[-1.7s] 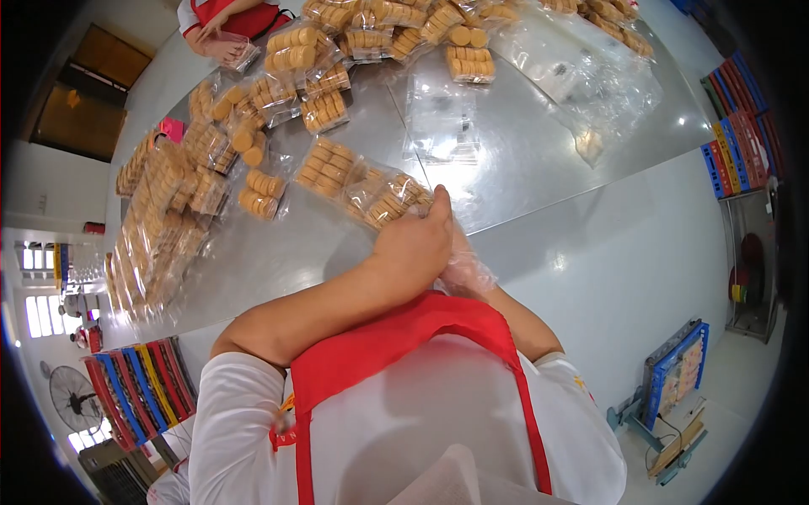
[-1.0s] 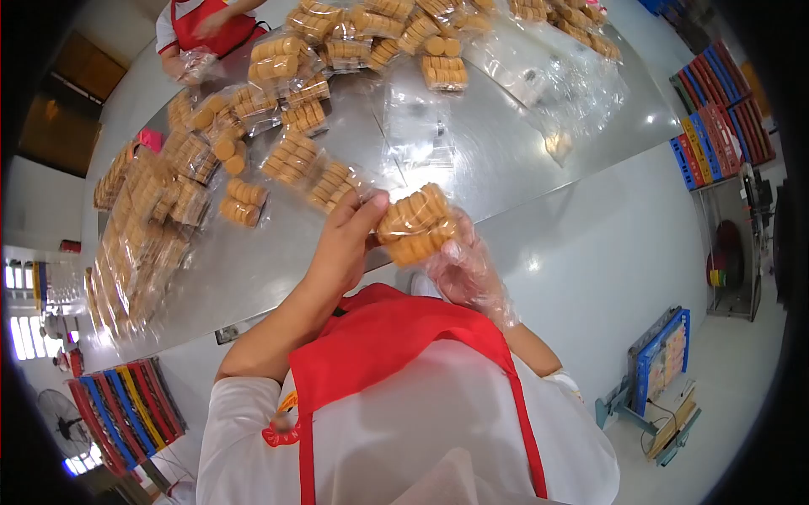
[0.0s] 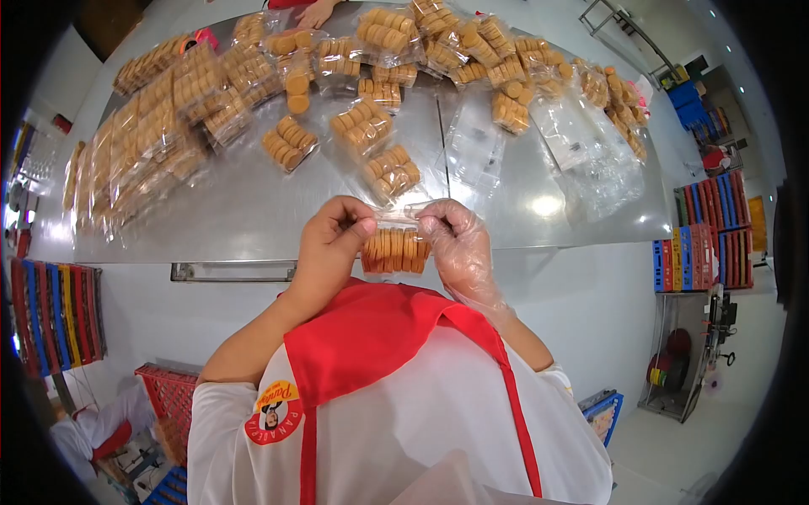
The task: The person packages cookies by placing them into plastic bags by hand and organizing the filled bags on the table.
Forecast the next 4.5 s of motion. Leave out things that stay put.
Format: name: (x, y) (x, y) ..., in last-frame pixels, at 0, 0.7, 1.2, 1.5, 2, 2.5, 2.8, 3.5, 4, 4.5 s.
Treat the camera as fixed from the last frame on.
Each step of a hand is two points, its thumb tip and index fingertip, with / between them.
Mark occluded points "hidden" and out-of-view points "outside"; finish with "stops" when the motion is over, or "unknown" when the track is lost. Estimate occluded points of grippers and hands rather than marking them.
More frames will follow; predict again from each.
small clear pack of cookies: (394, 249) (393, 262) (380, 271) (380, 273) (380, 262) (454, 231) (472, 247) (454, 216) (452, 190) (438, 175)
long clear bag filled with cookie packs: (377, 150) (377, 150) (377, 150) (377, 150) (377, 150) (377, 150) (377, 150) (386, 151) (394, 163) (385, 151)
left hand: (370, 220)/(370, 213) (376, 224)/(378, 235) (356, 234)/(353, 241) (351, 242)/(364, 239) (376, 292)/(361, 243) (442, 229)/(434, 246) (431, 227)/(443, 210) (428, 218)/(460, 185) (460, 250)/(478, 218) (441, 215)/(457, 185)
right hand: (423, 220)/(417, 221) (409, 217)/(405, 226) (395, 228)/(387, 231) (396, 230)/(384, 231) (406, 246)/(385, 245) (478, 224)/(456, 205) (493, 245)/(467, 230) (464, 214)/(448, 197) (450, 201)/(442, 179) (435, 201)/(436, 172)

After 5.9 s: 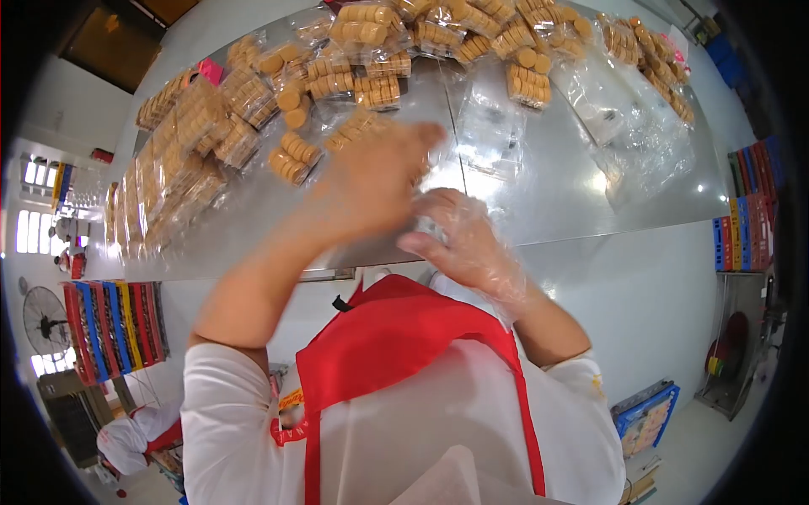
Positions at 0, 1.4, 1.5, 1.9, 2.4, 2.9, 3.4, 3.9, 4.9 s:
small clear pack of cookies: hidden hidden hidden (238, 179) (304, 108) (185, 226) (115, 293) hidden hidden
long clear bag filled with cookie packs: (369, 141) (348, 178) (345, 195) (313, 172) (374, 183) (265, 248) (154, 297) (150, 341) (118, 210)
left hand: (398, 180)/(435, 133) (299, 130)/(331, 95) (278, 114)/(326, 83) (120, 52)/outside (270, 203)/(372, 158) (200, 274)/(241, 230) (146, 293)/(168, 269) (138, 333)/(149, 322) (105, 236)/(111, 229)
right hand: (410, 230)/(414, 205) (295, 165)/(313, 169) (280, 182)/(311, 178) (205, 132)/(267, 131) (153, 14)/outside (78, 189)/(102, 163) (63, 324)/(73, 312) (141, 385)/(137, 378) (234, 284)/(248, 284)

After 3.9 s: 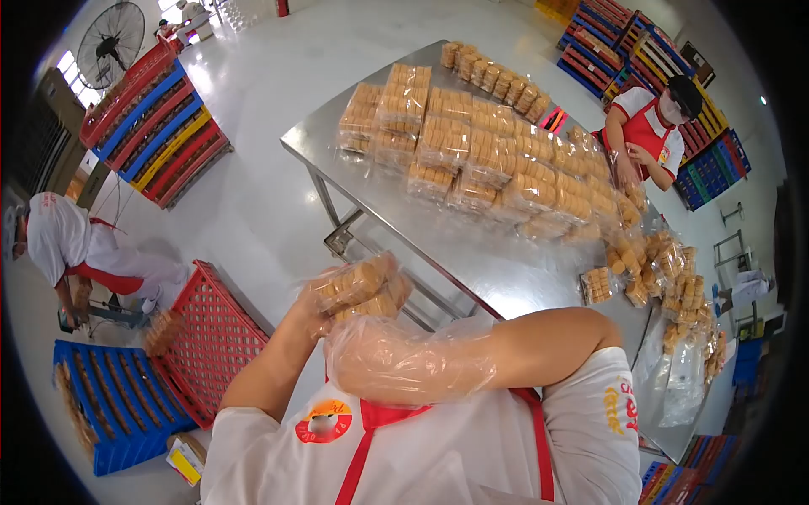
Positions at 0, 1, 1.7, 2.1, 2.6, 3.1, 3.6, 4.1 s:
long clear bag filled with cookie packs: (363, 290) (379, 82) (361, 85) stops
small clear pack of cookies: (597, 285) (597, 285) (597, 285) (597, 285) (597, 285) (598, 286) (605, 306) (598, 301)
left hand: (346, 259)/(380, 266) (347, 83)/(355, 87) (642, 278)/(654, 253) (729, 405)/(725, 411) (665, 457)/(656, 458) (597, 308)/(611, 283) (608, 324)/(624, 305) (659, 329)/(663, 317)
right hand: (361, 370)/(351, 349) (537, 340)/(535, 345) (614, 334)/(609, 337) (633, 335)/(631, 337) (633, 338)/(630, 340) (635, 345)/(632, 346) (633, 352)/(629, 352) (650, 391)/(645, 393)

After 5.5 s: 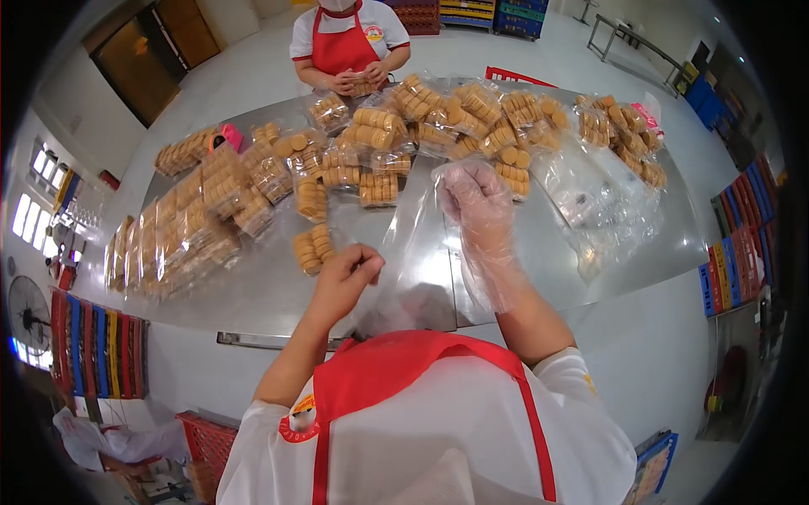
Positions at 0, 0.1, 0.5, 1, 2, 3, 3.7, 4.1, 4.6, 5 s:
empty clear plastic bag: (415, 240) (386, 235) (382, 257) (396, 270) (388, 273) (389, 276) (422, 275) (443, 249) (446, 238) (447, 237)
left hand: (376, 260)/(377, 260) (364, 215)/(369, 216) (337, 210)/(349, 235) (379, 234)/(392, 247) (369, 262)/(376, 264) (382, 264)/(380, 262) (411, 284)/(444, 238) (414, 268)/(429, 225) (442, 274)/(460, 236) (435, 273)/(445, 247)
right hand: (449, 177)/(438, 182) (408, 188)/(406, 189) (370, 245)/(372, 243) (401, 233)/(402, 230) (397, 239)/(392, 238) (402, 275)/(404, 263) (440, 281)/(427, 265) (445, 269)/(439, 247) (426, 256)/(418, 232) (428, 252)/(422, 224)

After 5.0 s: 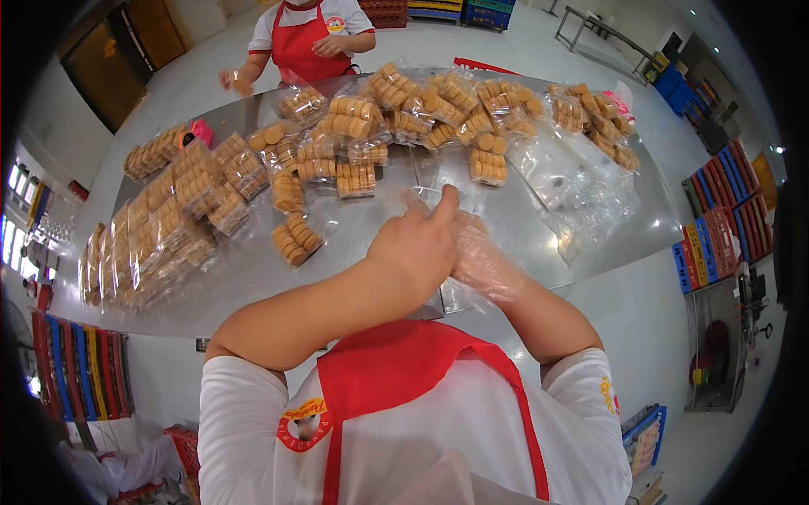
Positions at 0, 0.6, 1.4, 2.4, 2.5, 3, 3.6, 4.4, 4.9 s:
empty clear plastic bag: (436, 221) (441, 228) (434, 249) (422, 255) (419, 242) (438, 205) (412, 198) stops
small clear pack of cookies: (488, 167) (488, 167) (488, 167) (488, 167) (488, 167) (488, 167) (487, 160) (436, 256) (406, 294)
left hand: (428, 257)/(436, 231) (488, 300)/(498, 274) (344, 209)/(346, 216) (367, 237)/(369, 225) (359, 229)/(355, 216) (325, 229)/(296, 197) (385, 277)/(385, 256) (428, 238)/(423, 226) (385, 264)/(383, 262)
right hand: (418, 237)/(409, 209) (400, 216)/(401, 177) (444, 317)/(434, 222) (402, 269)/(402, 234) (434, 276)/(435, 247) (431, 253)/(431, 232) (478, 171)/(514, 156) (472, 242)/(432, 234) (415, 258)/(411, 259)

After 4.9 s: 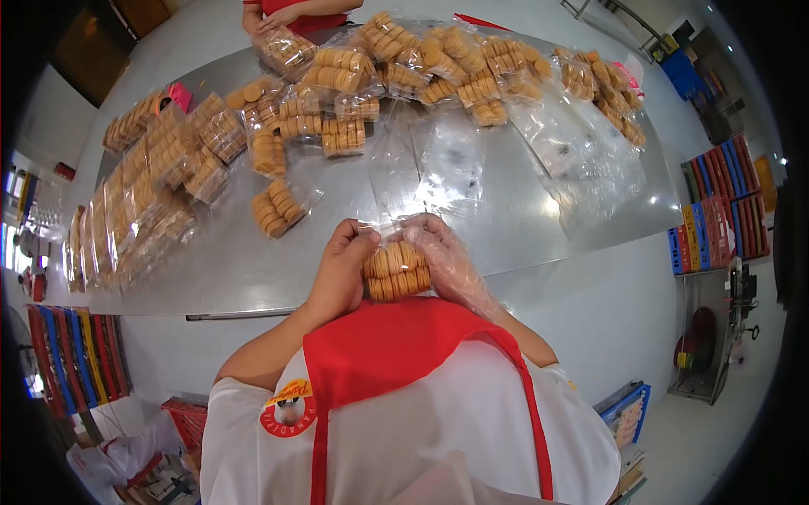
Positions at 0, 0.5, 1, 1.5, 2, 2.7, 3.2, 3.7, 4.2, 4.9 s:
empty clear plastic bag: (401, 164) (401, 164) (401, 164) (401, 164) (401, 164) (401, 164) (401, 164) (440, 179) (490, 178) (499, 170)
small clear pack of cookies: (397, 270) (395, 282) (388, 283) (389, 283) (388, 294) (395, 283) (464, 284) (517, 294) (570, 252) (495, 177)
left hand: (373, 235)/(372, 233) (365, 239)/(364, 240) (363, 242)/(374, 237) (360, 253)/(370, 243) (356, 294)/(367, 281) (377, 267)/(391, 264) (425, 240)/(418, 214) (427, 245)/(437, 238) (450, 188)/(463, 174) (511, 245)/(536, 212)
right hand: (408, 229)/(403, 228) (410, 237)/(412, 228) (414, 229)/(397, 242) (403, 242)/(397, 249) (415, 271)/(393, 267) (400, 298)/(399, 248) (472, 277)/(461, 243) (523, 298)/(511, 273) (555, 268)/(572, 207) (510, 193)/(497, 169)

